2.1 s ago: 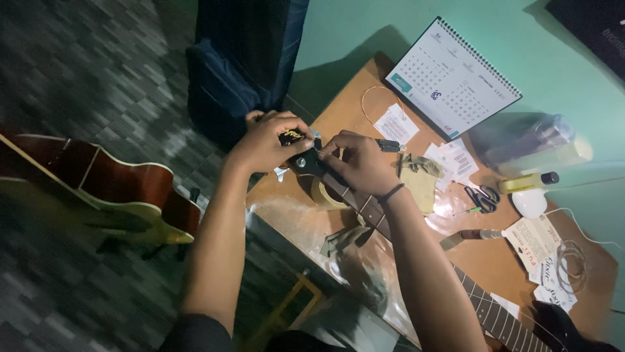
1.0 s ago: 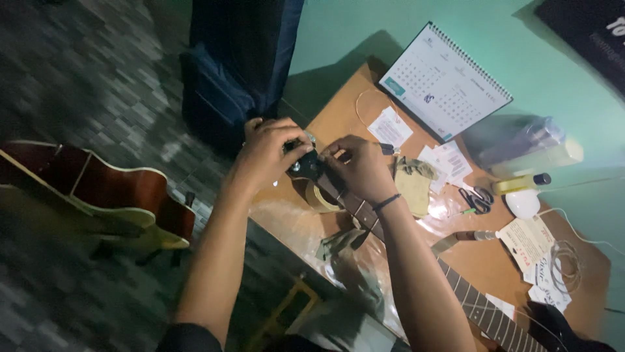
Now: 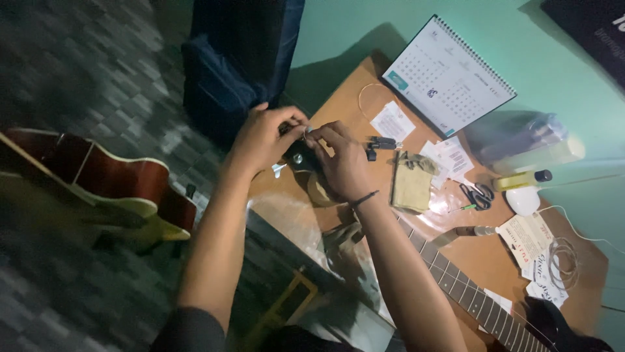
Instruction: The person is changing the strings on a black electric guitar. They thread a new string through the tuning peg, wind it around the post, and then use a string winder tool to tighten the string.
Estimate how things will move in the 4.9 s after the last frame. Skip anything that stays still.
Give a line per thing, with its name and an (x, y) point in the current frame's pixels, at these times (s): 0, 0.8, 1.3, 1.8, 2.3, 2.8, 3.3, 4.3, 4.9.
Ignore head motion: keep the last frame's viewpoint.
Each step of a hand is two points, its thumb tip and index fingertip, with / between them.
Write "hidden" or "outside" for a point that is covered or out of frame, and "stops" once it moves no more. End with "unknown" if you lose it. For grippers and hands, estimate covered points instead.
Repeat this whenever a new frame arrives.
metal guitar string: (308, 133) (322, 134) (331, 123) (317, 137) (332, 133) (334, 130) (332, 128) (309, 126) (296, 129)
left hand: (306, 128)/(308, 124) (311, 139)/(312, 135) (320, 116)/(316, 114) (314, 118)/(309, 112) (332, 138)/(335, 133) (331, 131)/(333, 128) (332, 130)/(322, 133) (279, 103)/(280, 108) (282, 107)/(276, 113)
right hand: (309, 140)/(308, 139) (333, 126)/(332, 127) (344, 132)/(339, 131) (328, 142)/(326, 140) (333, 139)/(333, 134) (334, 139)/(332, 138) (338, 132)/(338, 130) (324, 137)/(326, 124) (317, 143)/(311, 138)

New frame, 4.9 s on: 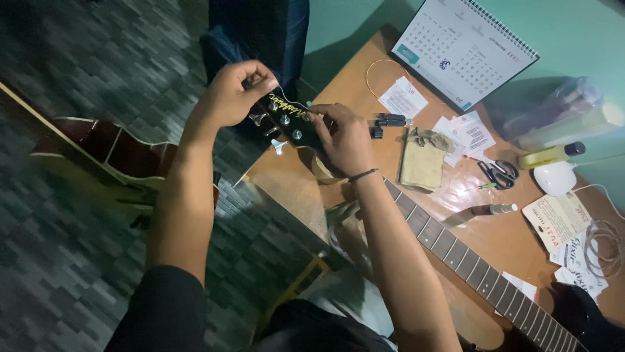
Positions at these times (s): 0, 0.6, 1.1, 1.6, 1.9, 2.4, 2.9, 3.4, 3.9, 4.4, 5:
black string winder with cutter: (389, 121) (389, 121) (389, 121) (389, 82) (337, 42) (320, 69) (307, 70) (295, 85) (306, 66) (307, 82) (306, 88)
left hand: (277, 81)/(274, 88) (273, 82)/(274, 82) (281, 89)/(280, 86) (268, 76)/(278, 73) (267, 82)/(276, 71) (278, 89)/(281, 91) (272, 71)/(284, 76) (290, 77)/(292, 73) (273, 87)/(276, 66) (274, 78)/(279, 76) (271, 72)/(277, 73)
right hand: (312, 116)/(309, 112) (311, 120)/(310, 116) (399, 126)/(391, 102) (385, 82)/(384, 85) (332, 38)/(342, 51) (317, 64)/(320, 67) (309, 75)/(312, 70) (291, 92)/(301, 86) (304, 73)/(314, 63) (309, 97)/(313, 85) (311, 99)/(308, 87)

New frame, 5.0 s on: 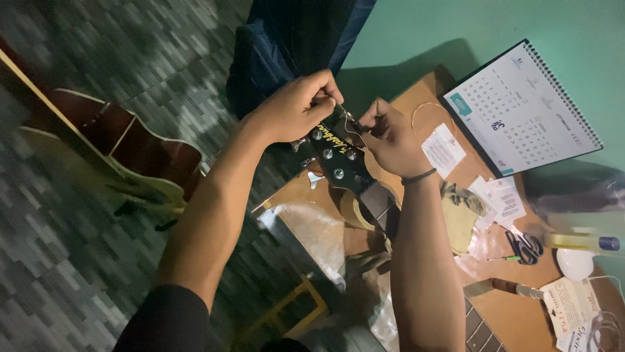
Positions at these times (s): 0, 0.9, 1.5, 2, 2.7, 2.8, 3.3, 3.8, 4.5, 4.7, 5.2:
metal guitar string: (348, 130) (355, 136) (352, 135) (353, 134) outside outside outside outside (404, 233) (411, 207) (372, 148)
black string winder with cutter: (357, 124) (359, 126) (352, 120) (352, 119) (364, 114) (387, 103) (471, 124) (445, 159) (453, 162) stops
left hand: (329, 102)/(334, 104) (348, 106)/(344, 115) (343, 105)/(338, 113) (347, 105)/(341, 113) (352, 89)/(347, 98) (349, 75)/(344, 83) (406, 140)/(405, 142) (425, 124)/(433, 128) (392, 238)/(391, 234) (403, 202)/(399, 198) (353, 144)/(358, 136)
right hand: (358, 134)/(359, 122) (337, 122)/(330, 126) (338, 123)/(342, 121) (340, 122)/(343, 122) (348, 115)/(354, 114) (373, 103)/(376, 109) (454, 120)/(452, 118) (438, 148)/(433, 171) (445, 129)/(443, 122) (421, 131)/(410, 137) (365, 155)/(368, 158)

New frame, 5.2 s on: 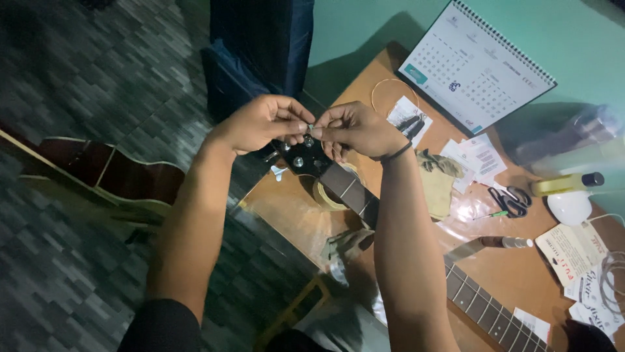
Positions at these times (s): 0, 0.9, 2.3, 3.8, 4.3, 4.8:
metal guitar string: (314, 128) (298, 123) (319, 143) (316, 148) stops
left hand: (305, 129)/(309, 121) (294, 121)/(290, 113) (309, 132)/(302, 133) (307, 129)/(304, 141) stops
right hand: (314, 136)/(318, 139) (309, 119)/(307, 124) (319, 130)/(317, 128) (308, 128)/(314, 133) (310, 136)/(317, 137) (307, 132)/(313, 136)

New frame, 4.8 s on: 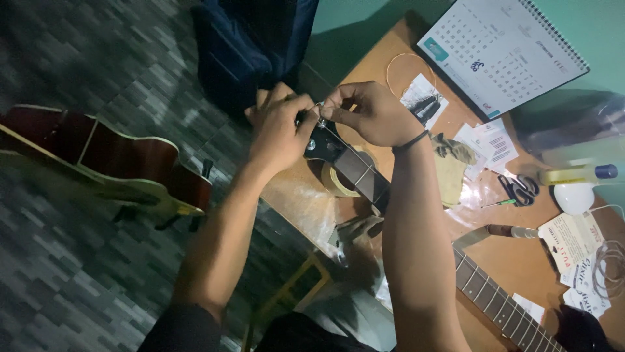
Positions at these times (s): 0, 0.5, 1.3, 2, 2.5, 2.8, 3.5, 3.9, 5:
metal guitar string: (332, 133) (329, 131) (330, 131) (328, 133) (327, 136) (324, 136) stops
left hand: (317, 109)/(311, 119) (312, 112)/(308, 117) (314, 107)/(309, 122) (311, 116)/(308, 123) (311, 118)/(307, 124) (312, 118)/(304, 126) (311, 123)/(303, 125) (312, 116)/(305, 122) (316, 133)/(311, 128)
right hand: (321, 110)/(326, 116) (319, 110)/(325, 118) (319, 111)/(319, 118) (316, 111)/(319, 112) (314, 109)/(312, 111) (312, 110)/(311, 114) (313, 118)/(314, 117) (315, 112)/(316, 116) (314, 118)/(318, 101)

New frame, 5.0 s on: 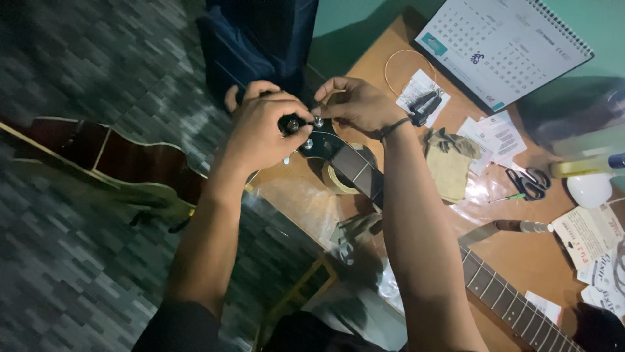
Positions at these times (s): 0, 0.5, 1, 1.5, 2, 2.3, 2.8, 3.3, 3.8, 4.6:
metal guitar string: (318, 132) (329, 140) (334, 138) (338, 133) (341, 143) (353, 154) (361, 160) (362, 164) (356, 158) (358, 159)
left hand: (311, 132)/(306, 128) (322, 141)/(316, 140) (333, 138)/(326, 136) (331, 141)/(315, 122) (323, 139)/(319, 116) (324, 141)/(318, 117) (324, 144)/(320, 119) (324, 81)/(311, 87) (337, 120)/(308, 79) (332, 114)/(314, 91)
right hand: (311, 118)/(315, 101) (317, 116)/(322, 108) (339, 144)/(343, 141) (349, 134)/(341, 126) (356, 154)/(347, 150) (370, 169)/(367, 167) (363, 198)/(374, 175) (360, 201)/(368, 171) stops

